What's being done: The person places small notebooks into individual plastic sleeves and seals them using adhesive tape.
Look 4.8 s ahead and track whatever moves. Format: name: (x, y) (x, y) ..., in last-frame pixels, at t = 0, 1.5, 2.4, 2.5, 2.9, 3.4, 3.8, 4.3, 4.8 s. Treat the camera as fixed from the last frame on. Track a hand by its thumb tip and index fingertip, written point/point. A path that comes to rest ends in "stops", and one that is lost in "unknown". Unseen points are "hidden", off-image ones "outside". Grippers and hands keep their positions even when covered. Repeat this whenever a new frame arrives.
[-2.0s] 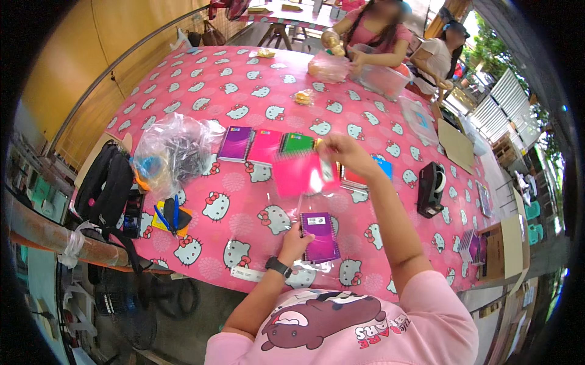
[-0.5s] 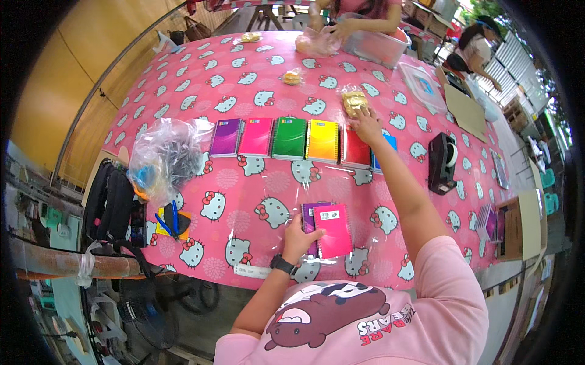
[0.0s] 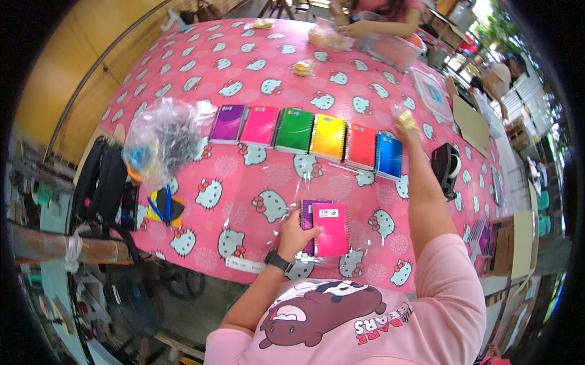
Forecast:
purple spiral notebook: (308, 219) (299, 217) (301, 210) (300, 210) (300, 207) stops
pink spiral notebook: (330, 229) (317, 226) (307, 221) (307, 220) (306, 219) (307, 205) stops
green spiral notebook: (294, 130) (355, 221) (331, 229) (331, 230) (326, 233) (317, 230) stops
yellow spiral notebook: (329, 137) (329, 137) (328, 130) (329, 126) (363, 208) (337, 227) stops
large bag of yellow biscuits: (406, 120) (423, 142) stops
left hand: (322, 228)/(309, 214) (312, 219)/(306, 211) (317, 224)/(302, 202) (317, 223)/(303, 201) (309, 215)/(301, 202) (321, 227)/(294, 198) stops
right hand: (396, 129)/(401, 120) (355, 192)/(341, 189) (314, 143)/(311, 130) (327, 142)/(323, 127) (369, 188)/(356, 180) (353, 160)/(357, 149) (350, 158)/(353, 150) (346, 158)/(347, 149) (345, 166)/(348, 159)

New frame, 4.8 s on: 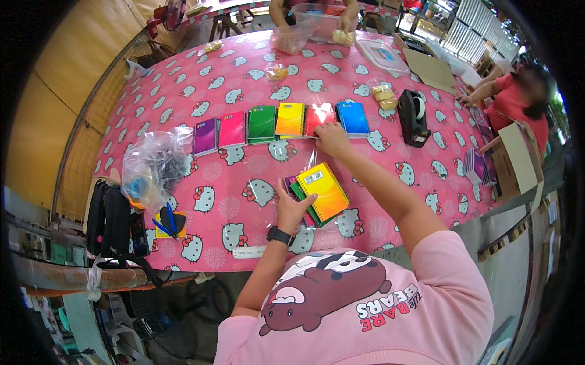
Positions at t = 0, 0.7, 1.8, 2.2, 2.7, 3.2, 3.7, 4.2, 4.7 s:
green spiral notebook: (304, 200) (295, 193) hidden hidden hidden hidden hidden hidden hidden
yellow spiral notebook: (324, 192) (317, 200) (313, 200) (311, 201) (310, 211) hidden hidden hidden hidden
red spiral notebook: (320, 119) (333, 185) (314, 178) (339, 193) (326, 177) (335, 182) hidden hidden hidden
blue spiral notebook: (353, 119) (353, 119) (333, 186) (338, 179) (309, 189) (310, 189) (313, 206) (265, 201) (323, 216)
clear plastic wrapping sheet: (297, 192) (297, 192) (297, 192) (297, 192) (297, 192) (297, 192) (297, 192) (313, 195) (320, 192)
left hand: (313, 196)/(281, 179) (312, 190)/(280, 181) (311, 193)/(278, 179) (312, 191)/(279, 178) (303, 192)/(280, 177) (310, 199)/(293, 177) (314, 213)/(294, 186) (260, 203)/(246, 187) (320, 217)/(299, 188)
right hand: (319, 141)/(319, 134) (318, 178)/(316, 164) (330, 187)/(332, 163) (340, 175)/(329, 167) (322, 189)/(326, 168) (322, 194)/(331, 160) (313, 216)/(313, 182) (328, 232)/(320, 205) (321, 219)/(320, 185)

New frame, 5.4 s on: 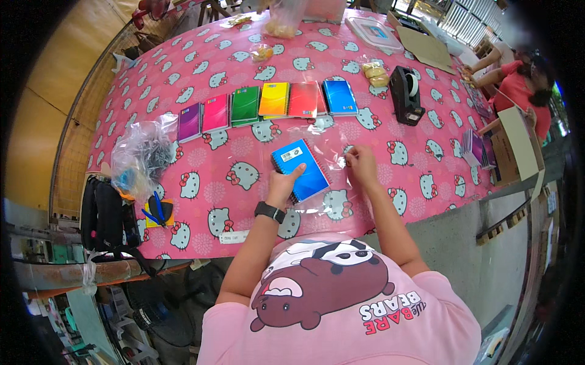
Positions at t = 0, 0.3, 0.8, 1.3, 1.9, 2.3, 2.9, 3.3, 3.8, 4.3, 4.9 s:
blue spiral notebook: (300, 171) (299, 169) (294, 163) (297, 164) (299, 165) (290, 167) (291, 167) (288, 168) (290, 167) stops
clear plastic wrapping sheet: (308, 176) (307, 177) (293, 173) (301, 170) (301, 173) (290, 175) (282, 173) (277, 174) (290, 170) stops
left hand: (304, 167)/(296, 165) (305, 202)/(272, 171) (304, 177)/(267, 164) (306, 175)/(270, 158) (305, 180)/(273, 165) (299, 174)/(272, 163) (264, 173)/(251, 164) (255, 191)/(243, 183) (296, 175)/(276, 152) (264, 160)/(246, 146) (274, 172)/(272, 161)
right hand: (343, 156)/(350, 155) (344, 173)/(345, 160) (313, 196)/(299, 183) (304, 129)/(312, 120) (320, 156)/(319, 150) (307, 170)/(309, 163) (297, 174)/(293, 153) (297, 174)/(293, 153) (274, 168)/(287, 168) (285, 163)/(290, 164) (287, 164)/(290, 166)

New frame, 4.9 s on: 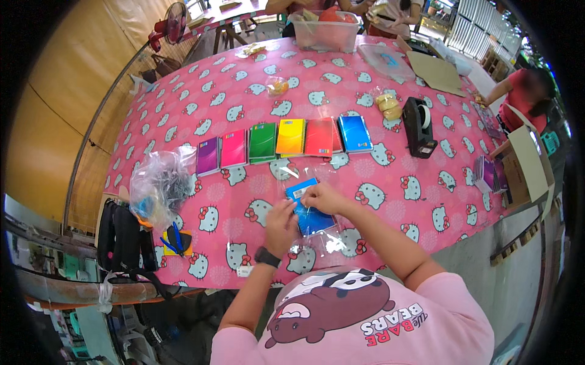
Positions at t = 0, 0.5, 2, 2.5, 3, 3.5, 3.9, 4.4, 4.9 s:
small bag of orange snacks: (277, 87) (277, 87) (276, 95) (409, 63) (513, 344) outside hidden hidden hidden
left hand: (291, 210)/(290, 199) (299, 217)/(287, 196) (326, 224)/(316, 197) (321, 218)/(311, 191) (308, 218)/(301, 191) (301, 212)/(295, 186) (299, 199)/(294, 177) (307, 186)/(306, 166) (301, 200)/(298, 178)
right hand: (304, 202)/(307, 203) (323, 222)/(305, 195) (274, 103)/(275, 89) (416, 72)/(409, 67) (516, 346)/(517, 343) outside outside unknown

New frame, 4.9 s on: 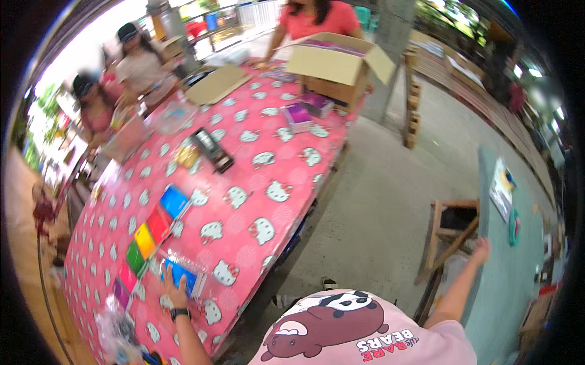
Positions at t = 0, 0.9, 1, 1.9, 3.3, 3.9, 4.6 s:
blue spiral notebook: (181, 278) (184, 277) (184, 277) (185, 278) (186, 276) (178, 275) (168, 274)
left hand: (184, 277)/(170, 266) (193, 283)/(170, 278) (192, 283)/(171, 278) (199, 281)/(177, 270) (196, 277)/(177, 267) (183, 292)/(171, 281) (192, 284)/(163, 274)
right hand: (485, 239)/(484, 235) (206, 273)/(186, 266) (206, 276)/(185, 268) (207, 181)/(207, 173) (198, 265)/(202, 249) (199, 270)/(188, 258) (195, 283)/(178, 256)

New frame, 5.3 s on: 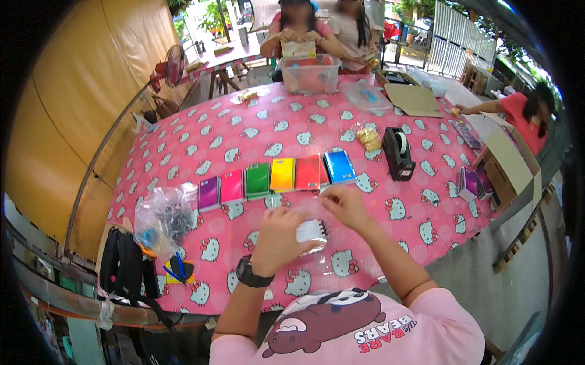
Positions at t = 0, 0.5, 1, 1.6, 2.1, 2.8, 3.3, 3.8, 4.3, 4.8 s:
strip of clear tape: hidden hidden hidden hidden hidden (410, 160) (386, 174) (311, 223) stops
left hand: (306, 226)/(304, 213) (279, 254)/(276, 240) (299, 252)/(298, 236) (291, 260)/(308, 241) (290, 258)/(304, 242) (290, 257)/(307, 241) (290, 257)/(305, 238) (293, 265)/(311, 240) (311, 250)/(307, 224) (311, 249)/(303, 222)
right hand: (324, 205)/(324, 202) (329, 256)/(315, 237) (333, 259)/(311, 242) (325, 265)/(306, 248) (321, 266)/(304, 247) (410, 159)/(412, 165) (387, 177)/(388, 182) (314, 228)/(328, 219) (317, 230)/(313, 223) (316, 231)/(310, 223)

